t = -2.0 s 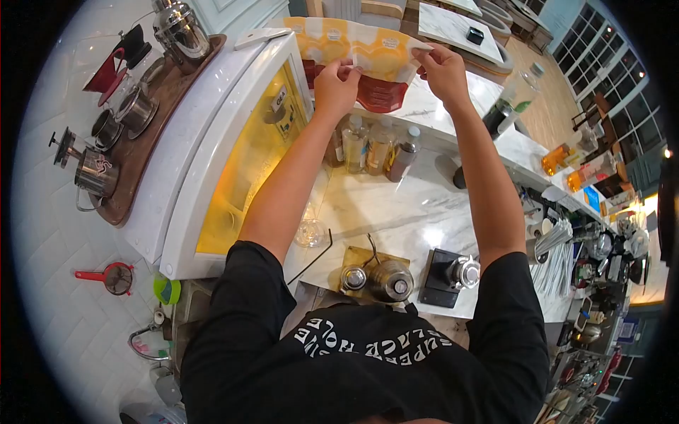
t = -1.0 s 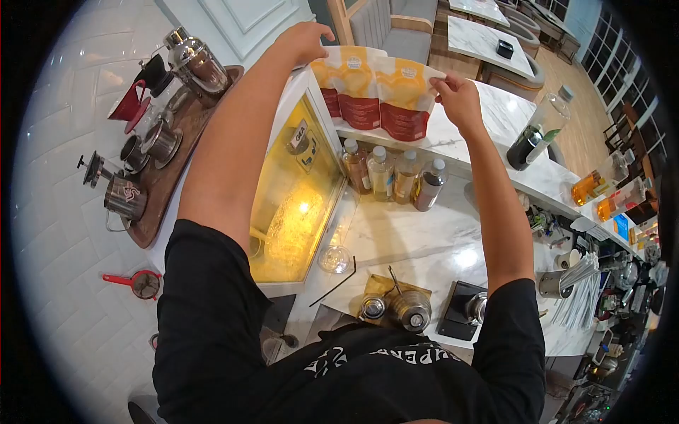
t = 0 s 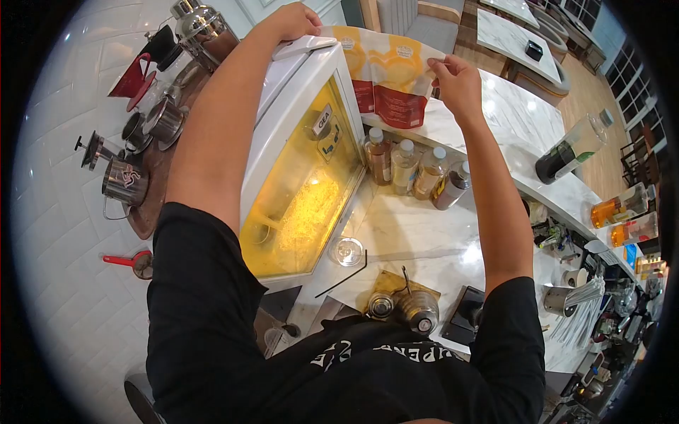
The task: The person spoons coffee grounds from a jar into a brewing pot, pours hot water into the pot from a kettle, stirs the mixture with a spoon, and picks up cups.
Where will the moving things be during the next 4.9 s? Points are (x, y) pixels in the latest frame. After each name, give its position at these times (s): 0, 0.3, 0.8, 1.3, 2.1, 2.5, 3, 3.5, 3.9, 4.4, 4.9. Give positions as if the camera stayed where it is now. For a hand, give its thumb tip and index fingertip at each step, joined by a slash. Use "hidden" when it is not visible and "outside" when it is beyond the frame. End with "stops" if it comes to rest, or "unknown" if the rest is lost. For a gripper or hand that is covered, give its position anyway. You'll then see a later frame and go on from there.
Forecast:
yellow and red pouch: (402, 82) (402, 82) (408, 94) (408, 94) (408, 94) (408, 94) (408, 94) hidden hidden hidden hidden
clear bottle of dark green syrup: (573, 147) (573, 147) (573, 147) (574, 153) (537, 201) (484, 211) (474, 201) stops
left hand: (312, 34)/(313, 29) (313, 38)/(316, 29) (307, 14)/outside (453, 111)/(442, 94) (447, 217)/(441, 204) (414, 240)/(410, 229) (391, 286)/(387, 276) (363, 298)/(362, 290) (371, 270)/(374, 264) (382, 279)/(385, 271) (385, 279)/(383, 274)
right hand: (431, 61)/(430, 63) (427, 62)/(430, 62) (470, 85)/(478, 77) (619, 131)/(627, 129) (573, 192)/(580, 174) (498, 213)/(496, 199) (485, 192)/(485, 176) (496, 277)/(506, 250) (447, 296)/(452, 288) (438, 291)/(437, 288) (436, 295)/(438, 298)

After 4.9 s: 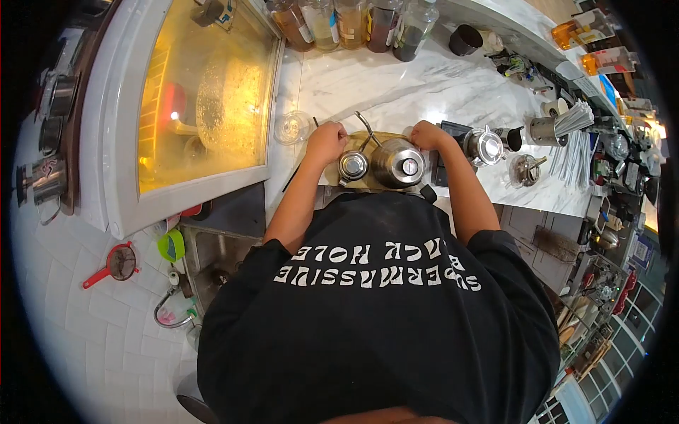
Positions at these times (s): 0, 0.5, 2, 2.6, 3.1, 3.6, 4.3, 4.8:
mustard yellow cloth mat: (376, 160) (376, 162) (374, 159) (374, 154) (371, 147) (370, 141) (368, 129) (368, 128)
large steel gooseneck kettle: (398, 163) (399, 164) (399, 163) (399, 158) (396, 150) (395, 141) (392, 128) (392, 126)
small steel gooseneck kettle: (353, 165) (353, 165) (354, 163) (353, 158) (351, 152) (350, 144) (347, 133) (347, 132)
left hand: (346, 140)/(342, 135) (345, 142)/(341, 138) (345, 131)/(342, 130) (341, 126)/(339, 124) (339, 119)/(337, 118) (337, 110)/(335, 110) (334, 101)/(332, 100) (336, 101)/(334, 100)
right hand: (411, 143)/(414, 146) (412, 141)/(410, 137) (410, 134)/(413, 136) (407, 129)/(411, 130) (406, 120)/(409, 122) (402, 110)/(406, 112) (400, 95)/(403, 98) (399, 95)/(404, 97)

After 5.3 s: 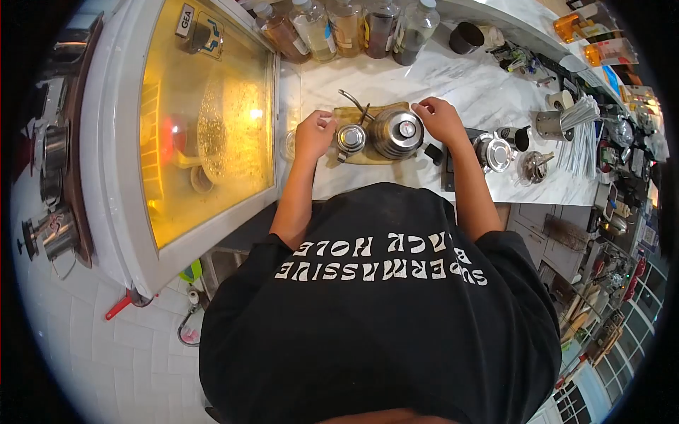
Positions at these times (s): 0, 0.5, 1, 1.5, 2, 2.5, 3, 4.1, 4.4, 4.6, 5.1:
left hand: (337, 122)/(330, 118) (343, 157)/(337, 159) (343, 159)/(339, 160) (343, 159)/(338, 160) (333, 159)/(328, 153) (404, 173)/(398, 163) (479, 166)/(475, 156) (491, 158)/(485, 150) (487, 164)/(483, 157) (483, 163)/(480, 155) (482, 156)/(478, 147)
right hand: (413, 107)/(420, 109) (414, 141)/(426, 132) (413, 146)/(428, 137) (414, 148)/(428, 139) (427, 166)/(444, 147) (521, 192)/(527, 168) (558, 165)/(558, 150) (525, 119)/(539, 96) (492, 67)/(505, 39) (474, 51)/(484, 21) (465, 47)/(474, 16)

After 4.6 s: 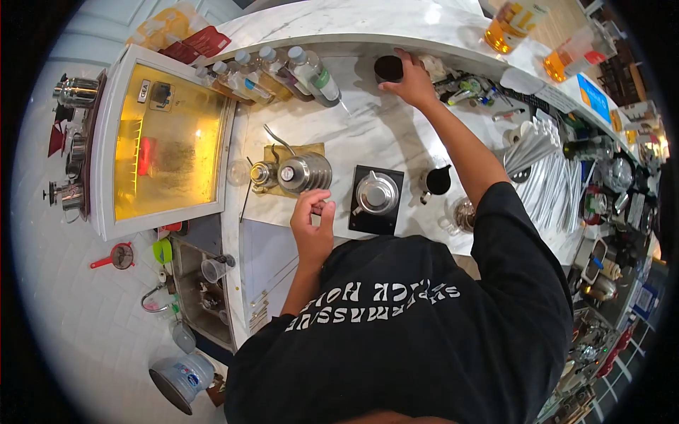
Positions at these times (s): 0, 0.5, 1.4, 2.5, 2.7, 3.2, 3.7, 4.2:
dark brown cup: (388, 71) (389, 70) (392, 78) (269, 55) (250, 46) (232, 31) (238, 24) (239, 22)
left hand: (330, 203)/(327, 195) (333, 196)/(329, 187) (321, 198)/(317, 190) (230, 201)/(227, 194) (221, 195)/(218, 188) (209, 187)/(206, 181) (207, 180)/(206, 175) (210, 177)/(209, 172)
right hand: (382, 86)/(398, 50) (381, 82)/(394, 47) (383, 91)/(394, 58) (247, 76)/(249, 27) (229, 66)/(229, 20) (213, 48)/(214, 10) (220, 37)/(224, 2) (223, 33)/(227, 1)

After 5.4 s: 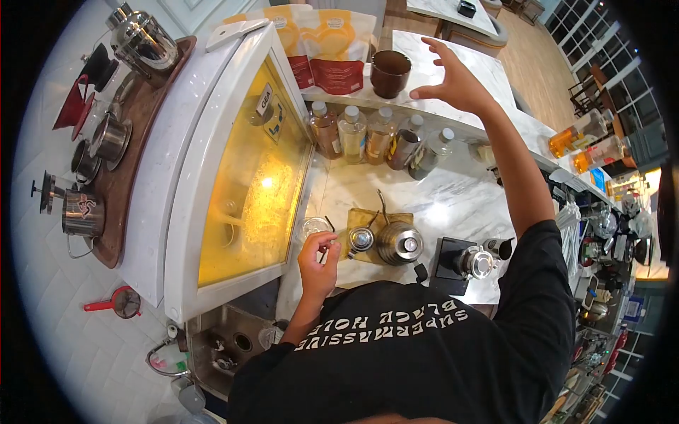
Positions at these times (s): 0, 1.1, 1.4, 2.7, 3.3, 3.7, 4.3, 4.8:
round steel brewer lid: (480, 263) (479, 264) (476, 263) (476, 284) (480, 286) stops
small black spoon: hidden hidden hidden (509, 243) (509, 243) (509, 243) (507, 250) (519, 253)
left hand: (336, 244)/(334, 237) (443, 290)/(441, 285) (447, 298)/(444, 293) (457, 303)/(453, 297) (453, 309)/(452, 303) (476, 317)/(474, 308) (483, 309)/(478, 298) (470, 302)/(465, 292)
right hand: (413, 94)/(424, 40) (481, 284)/(494, 258) (479, 282)/(490, 255) (476, 298)/(485, 281) (482, 298)/(491, 286) (515, 258)/(520, 249) (508, 254)/(508, 249) (521, 260)/(522, 257)

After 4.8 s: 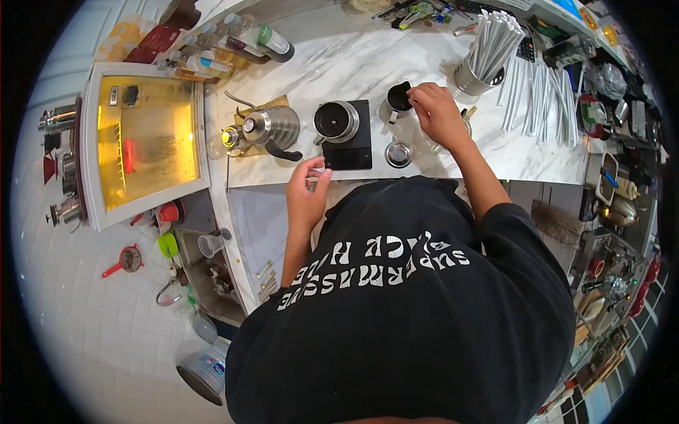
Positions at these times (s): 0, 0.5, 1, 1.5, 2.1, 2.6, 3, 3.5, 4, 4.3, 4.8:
small black spoon: (405, 93) (331, 119) (326, 123) (321, 124) (324, 124) (325, 125) (325, 125) (324, 121) stops
left hand: (328, 172)/(321, 160) (318, 148)/(314, 143) (318, 139)/(325, 145) stops
right hand: (415, 103)/(413, 98) (353, 139)/(350, 135) (343, 146)/(337, 141) (336, 148)/(328, 144) (343, 145)/(333, 141) (340, 151)/(334, 147) (339, 151)/(332, 147) (340, 144)/(332, 140) (346, 142)/(337, 139) (342, 142)/(333, 138) (348, 144)/(337, 138)

